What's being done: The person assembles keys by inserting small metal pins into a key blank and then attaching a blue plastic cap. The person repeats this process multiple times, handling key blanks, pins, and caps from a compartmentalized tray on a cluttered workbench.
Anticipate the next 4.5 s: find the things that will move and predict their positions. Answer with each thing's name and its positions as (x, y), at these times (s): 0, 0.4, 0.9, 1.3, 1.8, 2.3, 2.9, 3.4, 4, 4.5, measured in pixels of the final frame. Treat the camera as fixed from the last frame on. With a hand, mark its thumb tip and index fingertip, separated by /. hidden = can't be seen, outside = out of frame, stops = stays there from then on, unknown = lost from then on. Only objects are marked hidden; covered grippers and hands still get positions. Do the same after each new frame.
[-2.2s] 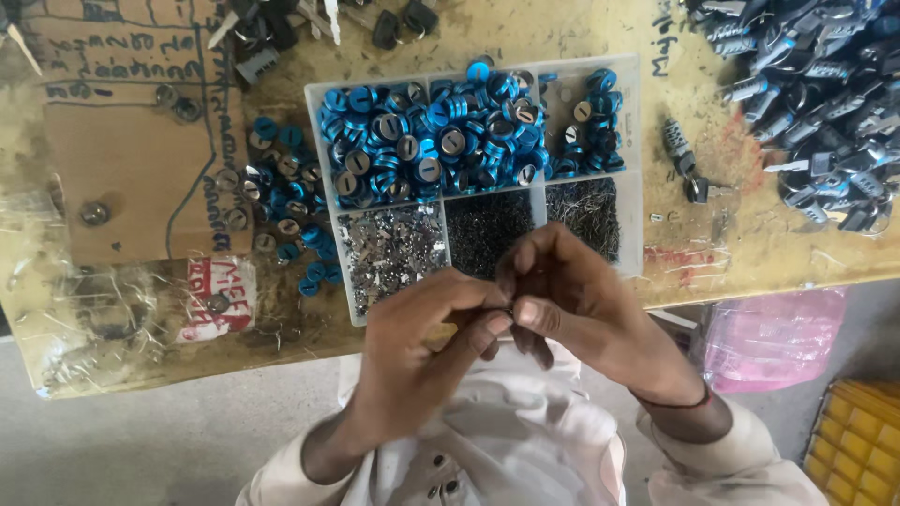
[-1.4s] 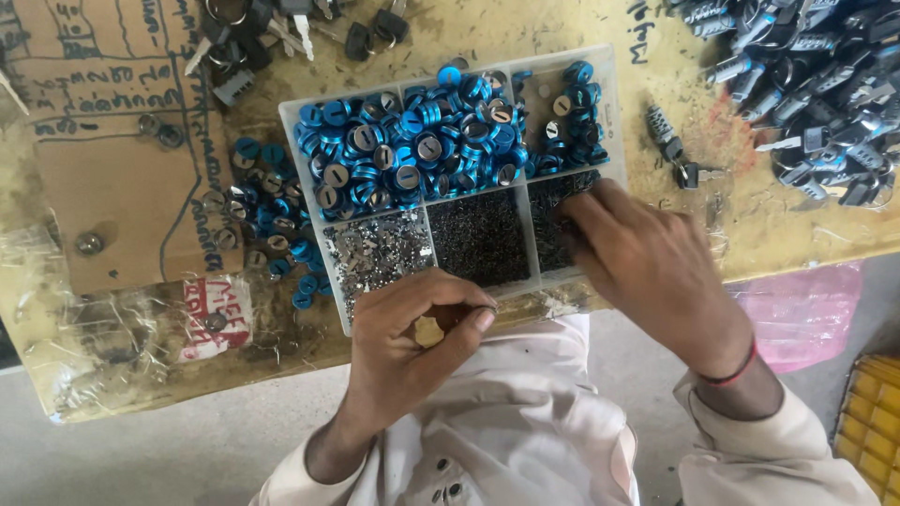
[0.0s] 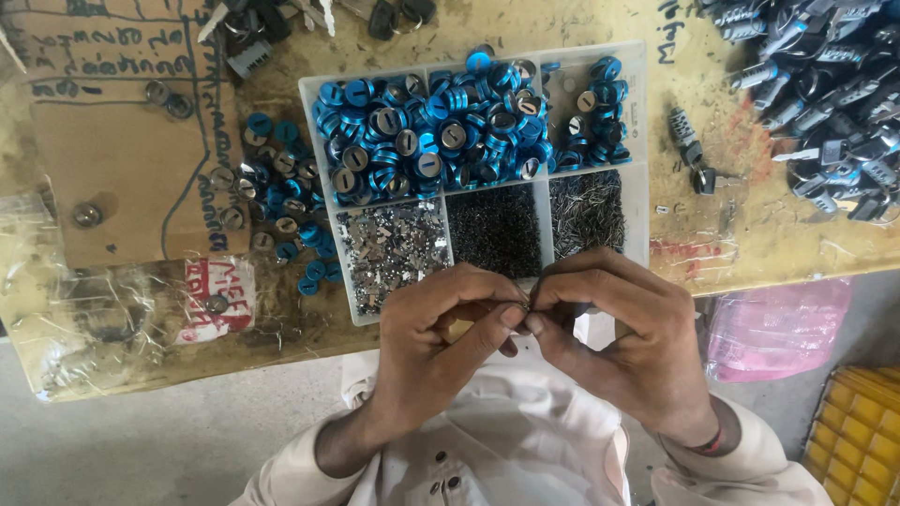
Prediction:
grey lock cylinder: (681, 125) (681, 125) (681, 125) (755, 140) (550, 341) (543, 315) (529, 314) (554, 284) (540, 311) (535, 332)
pair of black-headed keys: (700, 171) (700, 171) (700, 171) (741, 188) (574, 339) (738, 166) (711, 155) stops
small metal shutter disc: (525, 306) (505, 313) (509, 329) (526, 328) (540, 345) (531, 334) (517, 323) (504, 319) (529, 317) (530, 328)
left hand: (511, 312)/(519, 298) (498, 323)/(506, 308) (499, 331)/(505, 327) (513, 333)/(528, 318) (524, 351)/(537, 335) (512, 335)/(530, 320) (496, 323)/(514, 307) (485, 321)/(502, 310) (511, 322)/(521, 320) (514, 337)/(511, 339)
right hand: (537, 325)/(541, 298) (523, 325)/(520, 320) (710, 153)/(718, 146) (760, 162)/(746, 162) (567, 344)/(567, 309) (693, 180)/(701, 138) (544, 334)/(545, 282) (592, 280)/(553, 250) (550, 323)/(537, 291) (556, 312)/(544, 303)

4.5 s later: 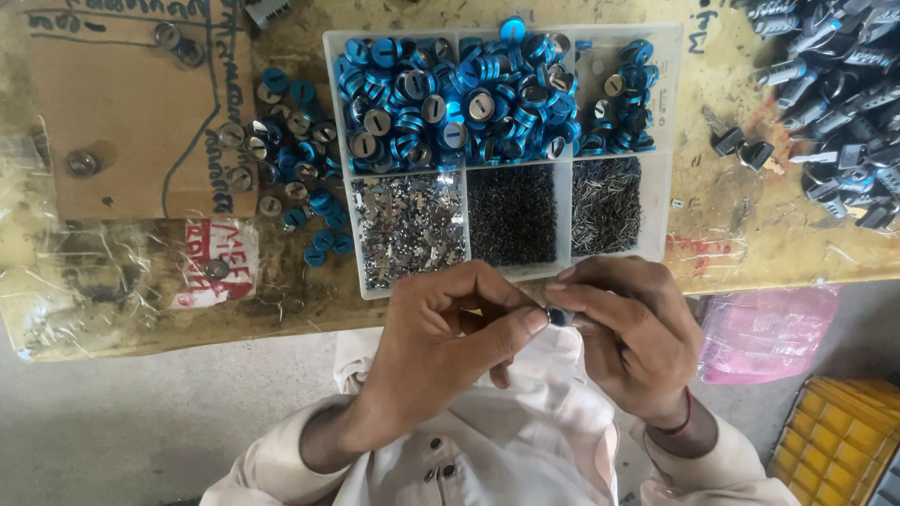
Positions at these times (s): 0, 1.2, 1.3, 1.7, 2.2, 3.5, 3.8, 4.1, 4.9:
grey lock cylinder: (558, 315) (554, 289) (552, 290) (545, 285) hidden hidden hidden hidden hidden
pair of black-headed keys: (745, 149) (745, 149) (745, 149) (745, 149) (745, 149) (792, 132) hidden hidden hidden
blue slotted cap: hidden (625, 77) (646, 103) (597, 267) (545, 297) (538, 282) hidden hidden hidden
left hand: (531, 320)/(526, 323) (533, 317)/(537, 294) (533, 316)/(540, 297) (521, 309)/(535, 295) (535, 320)/(530, 302) (501, 290)/(534, 261) (502, 296)/(532, 259) (508, 323)/(525, 284) (519, 374)/(532, 338)
right hand: (572, 298)/(564, 288) (636, 92)/(645, 80) (650, 120)/(652, 117) (605, 289)/(603, 250) (556, 305)/(572, 282) (800, 122)/(807, 126) (585, 284)/(594, 258) (581, 313)/(548, 242) (580, 355)/(531, 294)

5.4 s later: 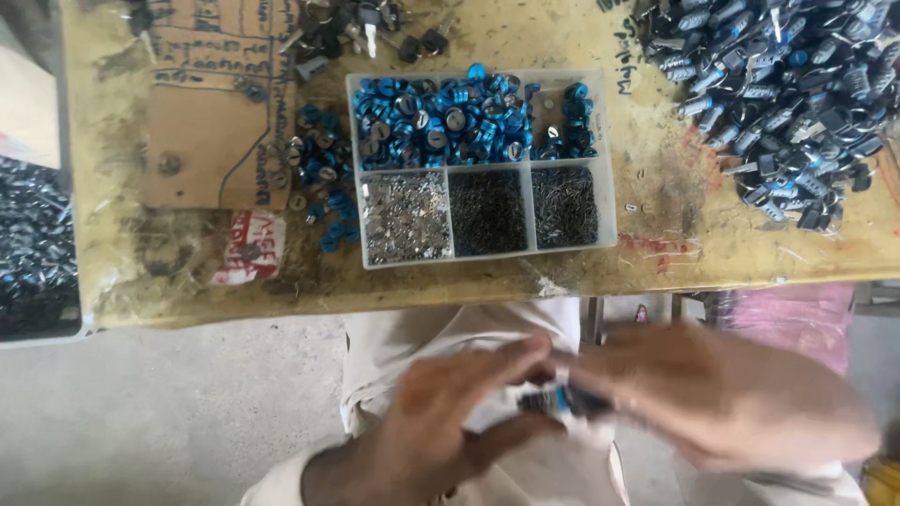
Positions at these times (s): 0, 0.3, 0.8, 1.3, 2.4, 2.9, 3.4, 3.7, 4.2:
grey lock cylinder: (539, 402) (529, 330) (773, 492) hidden hidden hidden hidden hidden hidden
pair of black-headed keys: (589, 403) (585, 322) hidden hidden hidden hidden hidden hidden hidden
blue slotted cap: (562, 399) (547, 325) (784, 477) hidden hidden hidden hidden hidden hidden
left hand: (554, 429)/(540, 342) (523, 344)/(515, 315) (492, 365)/(501, 322) (456, 345)/(458, 280) (449, 241)/(460, 217) (433, 237)/(447, 223) stops
right hand: (600, 374)/(551, 318) (601, 331)/(556, 279) (850, 470)/(785, 485) (653, 196)/(624, 184) (736, 106)/(749, 90) outside (714, 142)/(731, 139) (887, 186)/(891, 172) (739, 154)/(763, 142)

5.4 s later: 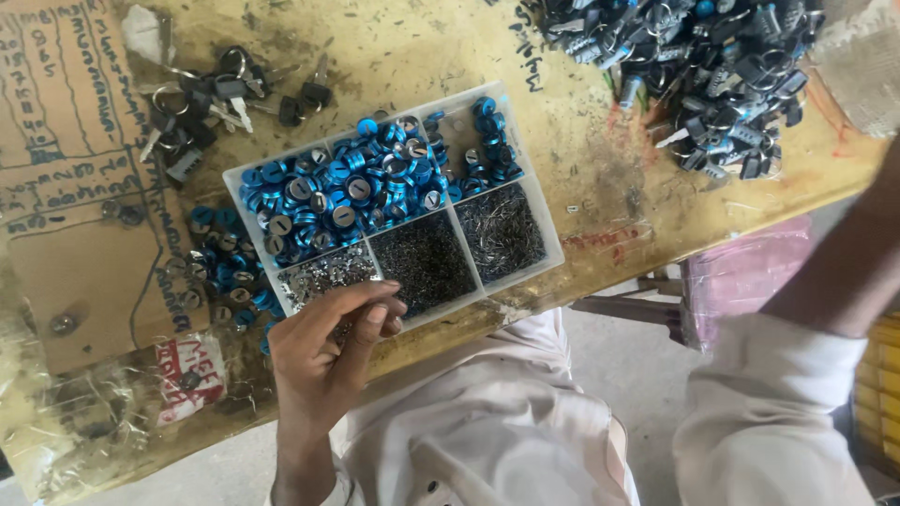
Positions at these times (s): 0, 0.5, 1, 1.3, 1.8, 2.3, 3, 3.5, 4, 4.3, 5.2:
grey lock cylinder: hidden hidden (621, 128) (617, 141) (625, 178) (439, 351) (454, 356) (440, 347) (460, 345) (472, 351) (427, 369)
pair of black-headed keys: hidden hidden (674, 120) (668, 147) (631, 209) (474, 342) (494, 359) (480, 348) (504, 344) (511, 353) (472, 364)
blue slotted cap: hidden hidden (631, 129) (630, 146) (552, 237) (456, 349) (473, 359) (459, 348) (480, 345) (492, 350) (445, 369)
left hand: (381, 306)/(386, 284) (383, 306)/(387, 282) (386, 306)/(390, 283) (388, 307)/(392, 284) (426, 335)/(430, 300) (447, 363)/(451, 332) (461, 376)/(468, 344) (445, 362)/(449, 330) (467, 356)/(469, 332) (477, 366)/(489, 347) (427, 385)/(448, 353)
right hand: (813, 67)/(824, 58) (698, 96)/(689, 73) (687, 122)/(700, 110) (689, 158)/(697, 137) (633, 202)/(622, 184) (758, 156)/(797, 85) (667, 79)/(736, 30) (732, 79)/(787, 41) (496, 359)/(487, 319) (519, 353)/(503, 336) (516, 363)/(494, 350)

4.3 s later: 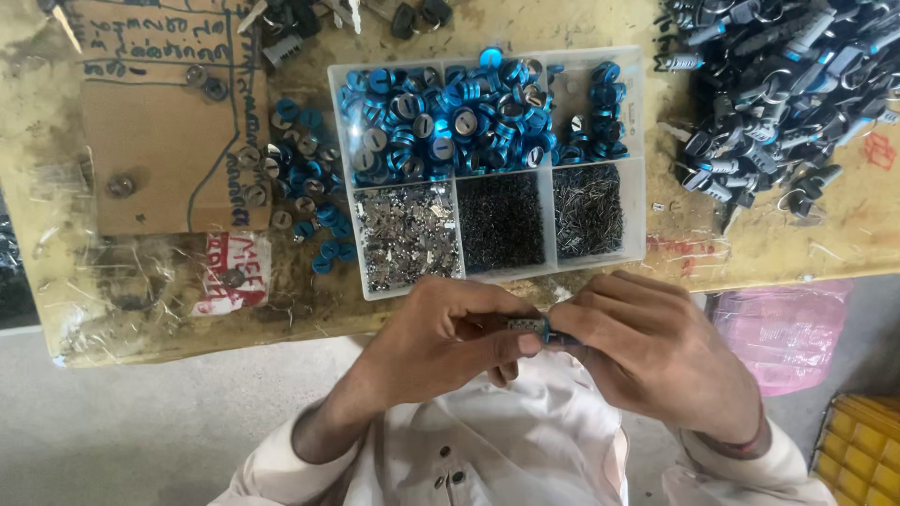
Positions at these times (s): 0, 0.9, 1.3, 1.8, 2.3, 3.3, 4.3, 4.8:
grey lock cylinder: (525, 326) (490, 332) (481, 331) (405, 298) (351, 271) (320, 279) (312, 284) (293, 241)
pair of black-headed keys: (564, 339) (532, 339) (511, 333) hidden hidden hidden hidden hidden
blue slotted cap: (546, 330) (509, 337) (497, 334) (420, 291) (357, 261) (326, 272) (320, 276) (313, 227)
left hand: (530, 343)/(542, 327) (489, 348)/(514, 321) (482, 340)/(505, 307) (418, 306)/(430, 275) (344, 277)/(363, 249) (303, 285)/(340, 253) (302, 286)/(317, 259) (279, 259)/(302, 231)
right hand: (568, 341)/(563, 320) (573, 350)/(565, 331) (555, 338)/(532, 315) (489, 293)/(449, 282) (380, 291)/(375, 260) (398, 279)/(335, 257) (376, 284)/(333, 261) (339, 245)/(337, 219)

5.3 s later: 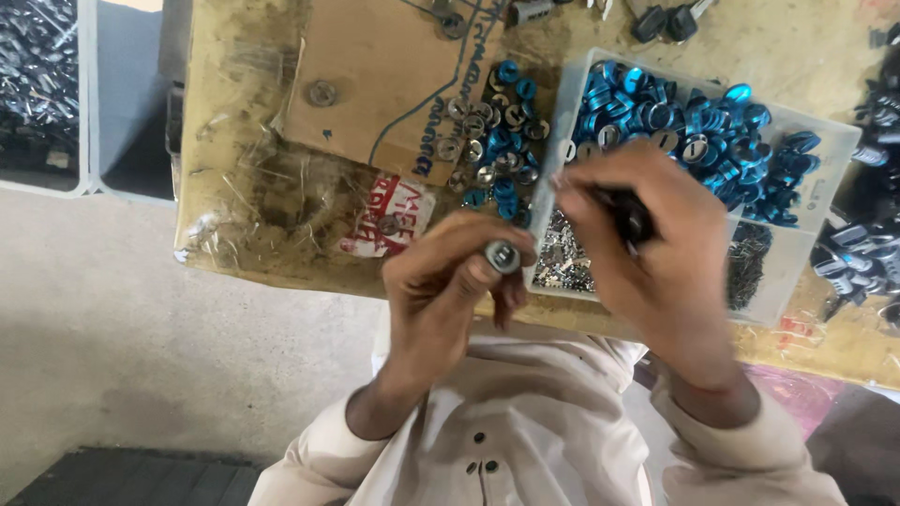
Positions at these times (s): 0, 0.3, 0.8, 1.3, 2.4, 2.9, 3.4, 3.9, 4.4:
grey lock cylinder: (502, 256) (558, 304) (620, 347) (627, 345) (627, 372) (618, 370) stops
pair of black-headed keys: (623, 214) (662, 320) (796, 361) (806, 279) hidden hidden hidden hidden hidden
left hand: (482, 262)/(522, 241) (548, 313)/(575, 291) (605, 355)/(630, 324) (614, 348)/(634, 333) (618, 369)/(634, 359) (612, 367)/(625, 362) (606, 366)/(623, 359) (602, 365)/(619, 357) (598, 369)/(617, 357)
right hand: (563, 195)/(574, 184) (614, 313)/(627, 286) (783, 339)/(779, 314) (792, 281)/(811, 256) (657, 397)/(681, 368) (641, 391)/(655, 364) (639, 388)/(663, 361) (632, 382)/(660, 359) (641, 387)/(662, 360)

